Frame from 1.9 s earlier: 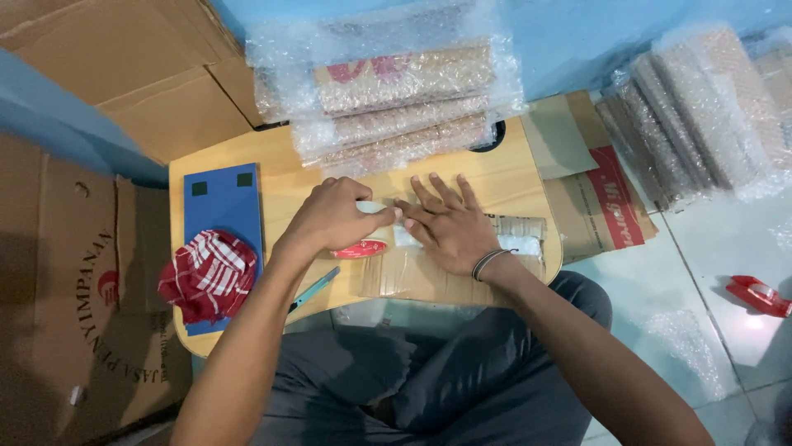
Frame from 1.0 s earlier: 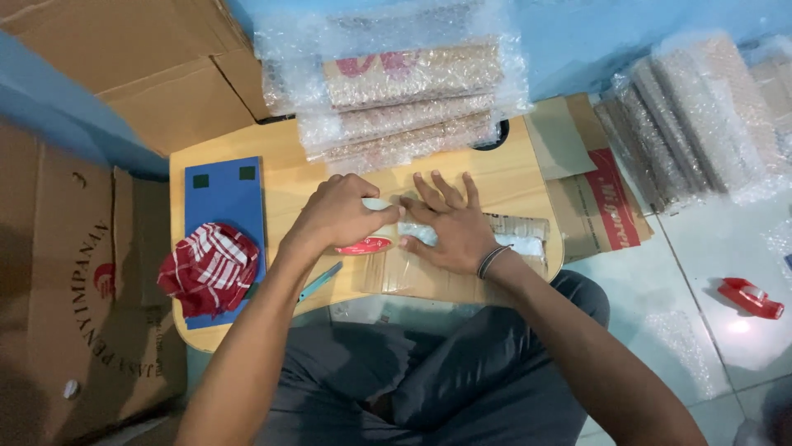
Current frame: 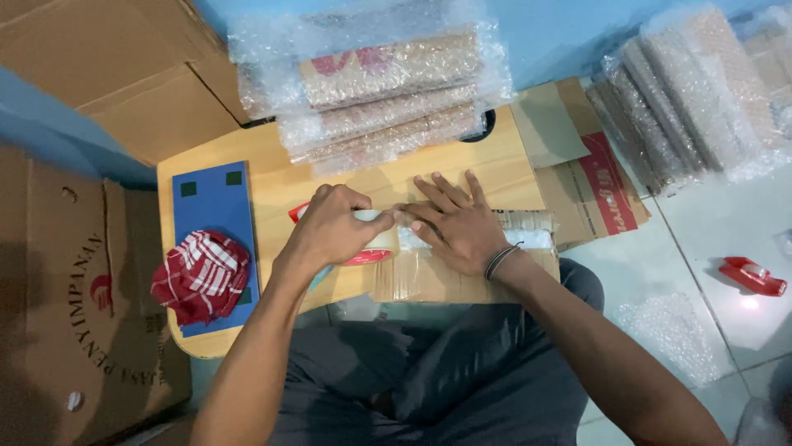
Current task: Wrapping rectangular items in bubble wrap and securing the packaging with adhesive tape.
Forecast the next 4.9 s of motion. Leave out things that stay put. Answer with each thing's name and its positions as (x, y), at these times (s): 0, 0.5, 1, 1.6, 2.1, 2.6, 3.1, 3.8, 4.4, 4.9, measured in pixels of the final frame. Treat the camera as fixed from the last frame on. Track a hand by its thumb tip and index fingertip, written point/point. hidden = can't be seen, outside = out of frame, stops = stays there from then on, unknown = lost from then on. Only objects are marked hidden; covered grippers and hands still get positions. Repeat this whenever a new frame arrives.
roll of clear packing tape: (366, 238) (383, 243) (383, 244) (383, 248) (391, 245) (387, 250) (397, 249) (394, 250) (388, 255) (384, 251)
cardboard sheet with white bar taped on: (473, 256) (485, 262) (487, 262) (488, 265) (488, 264) (499, 264) stops
left hand: (386, 212)/(352, 237) (403, 222)/(373, 245) (407, 216)/(376, 241) (400, 215)/(374, 249) (412, 222)/(392, 241) (402, 228)/(376, 255) (419, 239)/(402, 242) (417, 230)/(392, 244) (409, 240)/(366, 259) (400, 231)/(379, 246)
right hand: (413, 226)/(410, 209) (425, 240)/(428, 217) (417, 227)/(420, 214) (419, 251)/(423, 217) (418, 258)/(424, 218) (430, 262)/(434, 221) (428, 249)/(436, 220) (433, 238)/(433, 212) (433, 254)/(430, 232) (433, 253)/(429, 232)

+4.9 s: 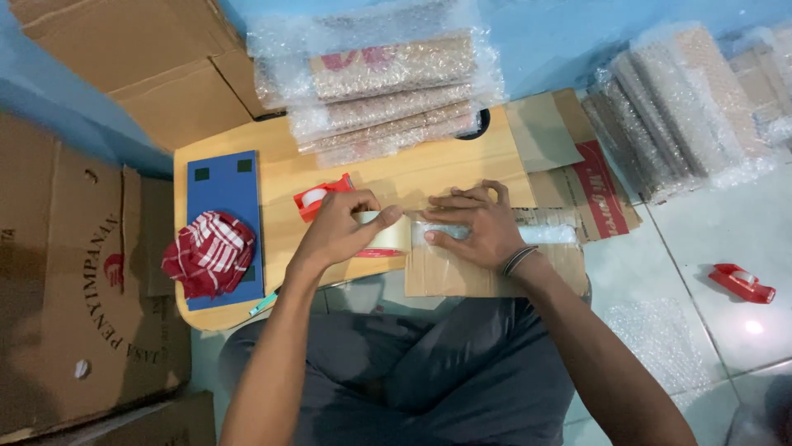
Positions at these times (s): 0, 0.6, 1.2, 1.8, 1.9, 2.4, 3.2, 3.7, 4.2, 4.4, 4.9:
roll of clear packing tape: (381, 234) (378, 235) (378, 235) (374, 235) (372, 233) (368, 233) stops
teal utility knife: (264, 304) (310, 280) (443, 293) (435, 280) (432, 275) (417, 272) (340, 290) (323, 283) (323, 284) (323, 285) (312, 284)
left hand: (396, 212)/(376, 227) (300, 299)/(297, 291) (433, 278)/(439, 280) (431, 272)/(434, 271) (428, 270)/(433, 264) (415, 259)/(416, 264) (350, 310)/(342, 301) (335, 287)/(322, 285) (330, 285)/(323, 284) (337, 289)/(328, 288) (328, 295)/(313, 288)
right hand: (428, 238)/(425, 219) (433, 220)/(428, 212) (446, 209)/(428, 213) (388, 229)/(426, 229) (383, 223)/(418, 215) (383, 221)/(419, 215) (460, 178)/(439, 187) (415, 240)/(435, 219) (405, 243)/(417, 231) (407, 248)/(414, 236) (437, 213)/(428, 196)

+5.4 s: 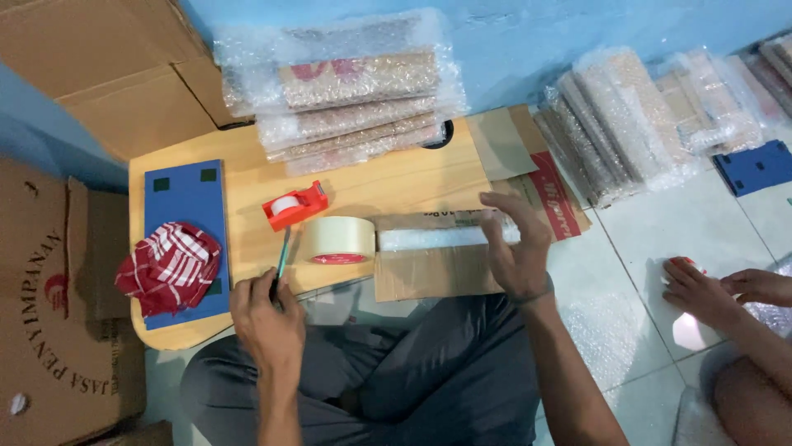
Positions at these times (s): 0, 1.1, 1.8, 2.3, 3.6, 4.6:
teal utility knife: (281, 266) (276, 286) stops
cardboard sheet with white bar taped on: (450, 254) (459, 254) (461, 258) (460, 250) (421, 228) (421, 228)
left hand: (283, 284)/(274, 271) (456, 284)/(434, 247) (467, 280)/(452, 246) (454, 297)/(445, 245) (376, 277)/(372, 264) (537, 389)/(543, 378)
right hand: (485, 221)/(483, 200) (448, 281)/(456, 242) (475, 274)/(489, 238) (481, 260)/(497, 217) (490, 289)/(503, 253) (572, 381)/(587, 379)

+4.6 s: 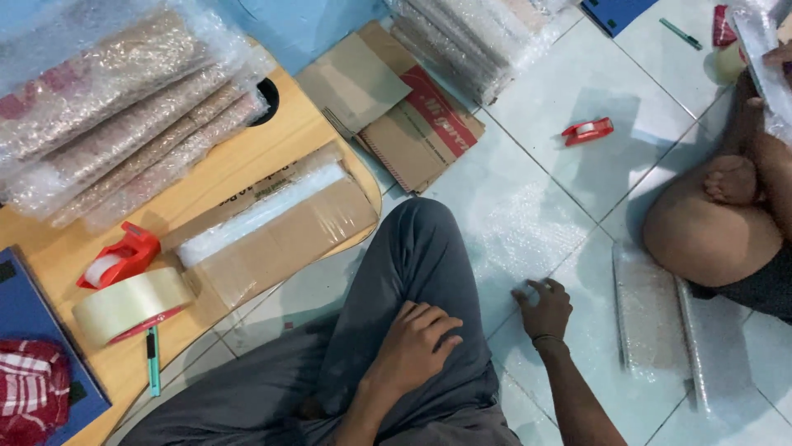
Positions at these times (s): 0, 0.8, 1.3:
bubble wrap sheet: (532, 242) (554, 215) (450, 261)
left hand: (456, 340)/(460, 326) (445, 338)/(447, 319) (368, 334)/(352, 267)
right hand: (514, 293)/(528, 284) (597, 242)/(598, 242) (537, 318)/(546, 319)

